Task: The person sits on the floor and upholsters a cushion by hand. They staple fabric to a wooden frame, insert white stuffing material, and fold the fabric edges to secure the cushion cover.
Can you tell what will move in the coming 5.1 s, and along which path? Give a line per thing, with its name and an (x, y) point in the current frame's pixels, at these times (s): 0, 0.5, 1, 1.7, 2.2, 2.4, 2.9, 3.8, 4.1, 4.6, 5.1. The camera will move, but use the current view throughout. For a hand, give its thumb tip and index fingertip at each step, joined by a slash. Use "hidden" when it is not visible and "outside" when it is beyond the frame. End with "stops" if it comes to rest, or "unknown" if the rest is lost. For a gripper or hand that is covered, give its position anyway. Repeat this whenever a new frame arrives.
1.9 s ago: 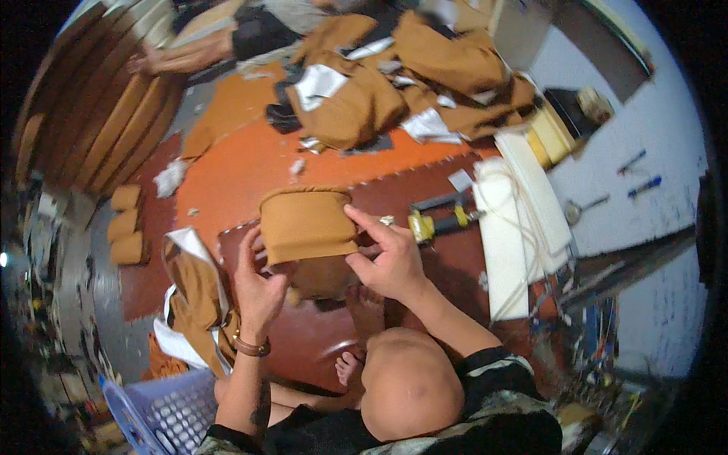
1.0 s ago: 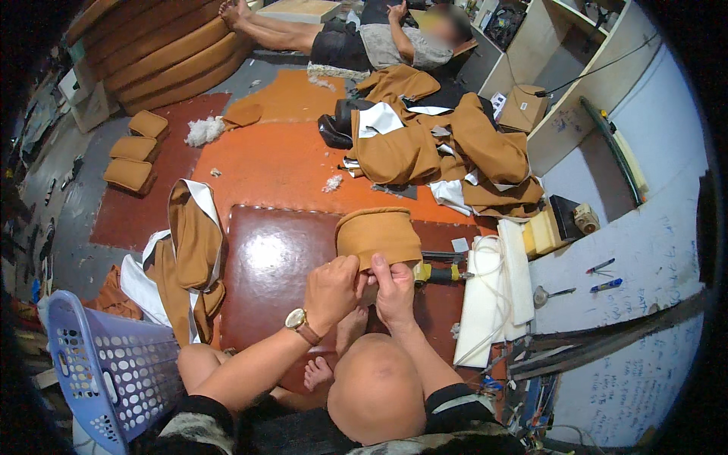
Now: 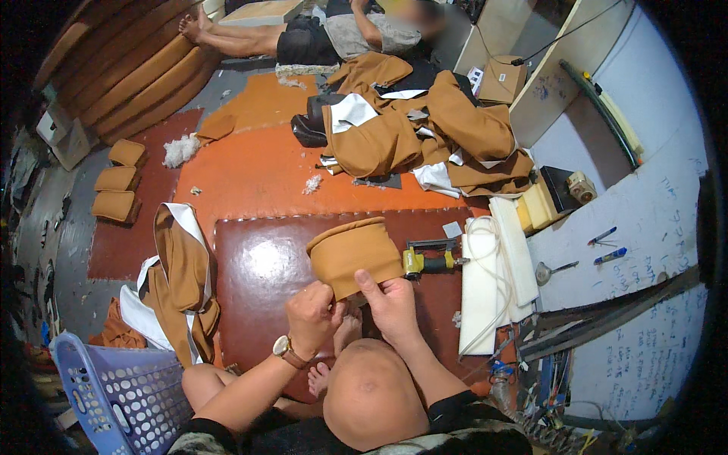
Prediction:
tan upholstered cushion with wooden base: (355, 262) (367, 258) (358, 258) (347, 254) (371, 252) (376, 250) (366, 255) (354, 245) (348, 246) (351, 226) (325, 236)
yellow pneumatic staple gun: (428, 259) (428, 259) (428, 259) (428, 259) (428, 259) (428, 259) (424, 257) (401, 254) (381, 260) (369, 262) (394, 255)
left hand: (339, 299)/(329, 298) (356, 296)/(350, 262) (363, 288)/(355, 246) (338, 279)/(341, 250) (357, 236)/(362, 209) (374, 241)/(377, 218) (364, 243)/(366, 201) (360, 228)/(362, 190) (347, 227)/(357, 190) (331, 230)/(347, 197) (283, 233)/(285, 192)
right hand: (366, 270)/(355, 275) (367, 278)/(354, 293) (361, 282)/(353, 298) (358, 267)/(351, 271) (376, 258)/(361, 268) (378, 259)/(364, 263) (427, 264)/(430, 255) (378, 272)/(386, 261) (364, 277)/(364, 275) (351, 282)/(356, 272) (373, 278)/(387, 261)

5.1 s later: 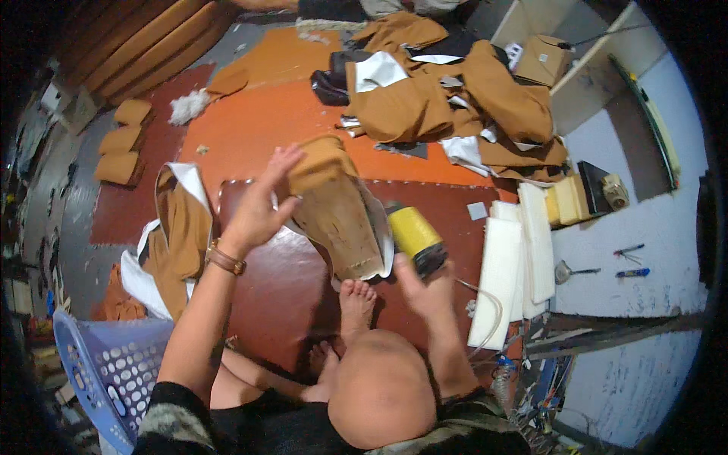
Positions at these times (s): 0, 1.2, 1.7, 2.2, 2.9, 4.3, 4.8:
tan upholstered cushion with wooden base: (337, 208) (257, 334) stops
yellow pneumatic staple gun: (414, 239) (574, 177) (592, 167) (536, 196) (483, 196) (508, 217) (380, 270)
left hand: (289, 205)/(293, 158) (223, 386)/(223, 385) (252, 371)/(248, 371) (248, 369)/(251, 373) (245, 367)/(247, 373) (249, 375)/(245, 380) (157, 386)/(158, 376)
right hand: (388, 262)/(405, 243) (536, 220)/(530, 188) (631, 210)/(597, 154) (626, 234)/(569, 191) (587, 222)/(523, 152) (596, 260)/(528, 196) (462, 259)/(361, 233)

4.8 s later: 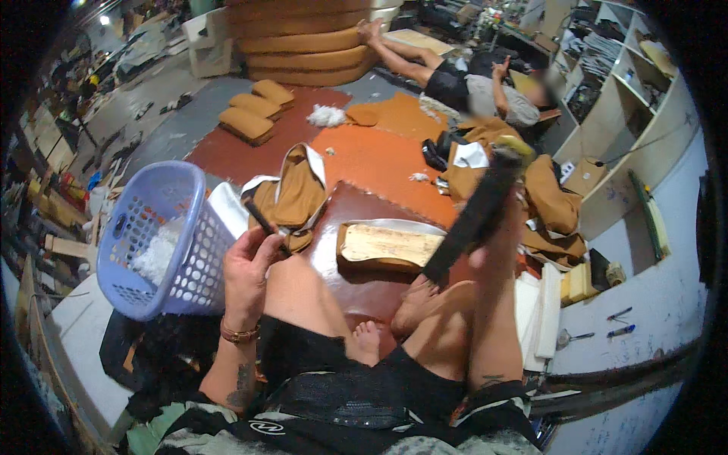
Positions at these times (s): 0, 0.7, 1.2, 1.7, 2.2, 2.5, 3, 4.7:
tan upholstered cushion with wooden base: (389, 248) (389, 248) (389, 248) (389, 248) (389, 248) (389, 248) (389, 248) (395, 263)
yellow pneumatic staple gun: (480, 210) (438, 204) (462, 218) (462, 212) (443, 222) (386, 228) (336, 192) (452, 323)
dark strip of staples: (263, 223) (320, 192) (381, 237) (429, 173) hidden hidden hidden hidden
left hand: (276, 244)/(279, 240) (355, 198)/(364, 208) (417, 251)/(414, 222) (457, 192)/(449, 135) (418, 259)/(396, 150) (364, 158)/(368, 155) (308, 166)/(317, 156) (344, 272)/(341, 248)
right hand: (516, 188)/(487, 180) (465, 186)/(429, 192) (492, 184)/(457, 175) (497, 184)/(460, 186) (471, 187)/(436, 185) (403, 200)/(372, 217) (356, 190)/(357, 188) (467, 343)/(476, 332)

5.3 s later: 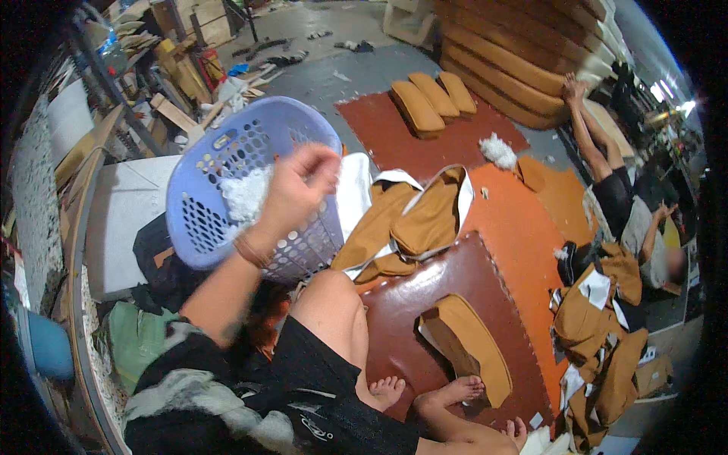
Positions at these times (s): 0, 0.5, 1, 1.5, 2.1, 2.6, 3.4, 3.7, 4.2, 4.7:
clump of white stuffing: hidden hidden hidden (257, 168) (389, 224) (432, 350) (452, 329) (446, 329) (447, 333) hidden
clump of white stuffing: hidden hidden hidden hidden hidden (423, 285) hidden hidden (436, 311) (427, 325)
left hand: (337, 168)/(339, 163) (245, 231)/(271, 185) (236, 192)/(255, 149) (248, 164)/(267, 152) (383, 206)/(401, 186) (420, 287)/(427, 283) (441, 323)/(446, 316) (440, 323)/(445, 316) (440, 322)/(442, 318) (435, 327)/(437, 323)
right hand: (506, 420)/(512, 415) (537, 411)/(542, 402) (560, 428)/(569, 413) (572, 399)/(595, 365) (391, 246)/(392, 204) (441, 360)/(443, 350) (440, 336)/(454, 329) (426, 343)/(440, 329) (437, 362)/(455, 343) (425, 340)/(433, 325)

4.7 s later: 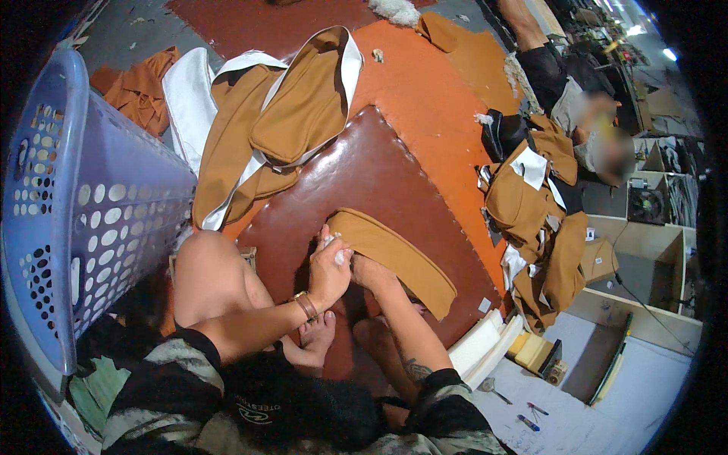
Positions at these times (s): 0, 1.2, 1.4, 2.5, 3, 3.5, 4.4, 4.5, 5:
tan upholstered cushion with wooden base: (396, 259) (401, 257) (396, 254) (374, 275) stops
clump of white stuffing: (337, 250) (350, 246) (345, 249) (350, 261) (367, 270) (425, 267) (401, 301) (388, 324) (410, 314)
small tuft of white stuffing: hidden hidden hidden hidden hidden hidden hidden (95, 383) (401, 314)
left hand: (347, 251)/(348, 244) (362, 248)/(361, 242) (356, 248)/(355, 243) (365, 255)/(366, 256) (372, 288)/(367, 231) (34, 151)/(40, 107) unknown
right hand: (340, 262)/(344, 239) (353, 261)/(362, 250) (352, 263)/(359, 253) (350, 282)/(377, 250) (360, 284)/(363, 262) (446, 257)/(433, 252) (429, 307)/(423, 250) (430, 342)/(413, 261) (405, 318)/(414, 293)

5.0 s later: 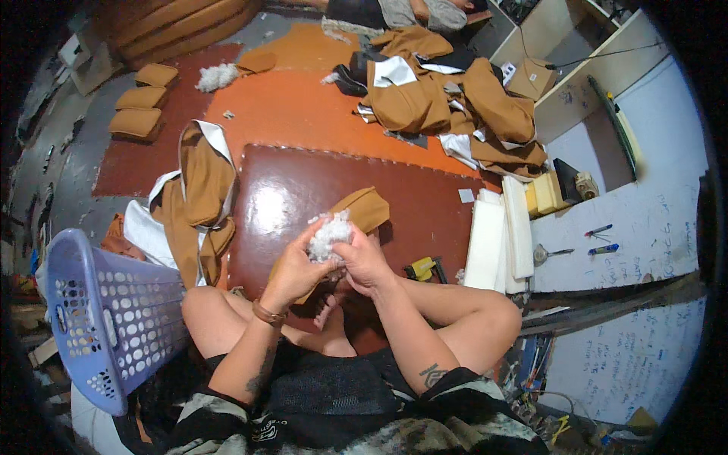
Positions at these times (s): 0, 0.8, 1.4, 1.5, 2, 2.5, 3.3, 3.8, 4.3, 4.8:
tan upholstered cushion with wooden base: (350, 222) (319, 245) (310, 231) (309, 231) (306, 226) (311, 233) (316, 236) (309, 236) (311, 237) (315, 236)
clump of white stuffing: (331, 237) (408, 246) (375, 208) (369, 207) (357, 203) (364, 205) (368, 201) (362, 204) (357, 217) hidden
left hand: (337, 257)/(326, 219) (350, 245)/(348, 235) (341, 222)/(337, 217) (342, 220)/(339, 213) (334, 218)/(336, 208) (340, 224)/(340, 215) (344, 217)/(343, 210) (337, 215)/(335, 208) (338, 218)/(335, 211) (341, 221)/(339, 215)
right hand: (329, 242)/(327, 221) (407, 249)/(412, 240) (376, 212)/(380, 207) (367, 216)/(372, 208) (351, 216)/(354, 206) (366, 221)/(392, 196) (359, 213)/(361, 209) (371, 214)/(359, 201) (362, 215)/(361, 204) (364, 209)/(365, 206)

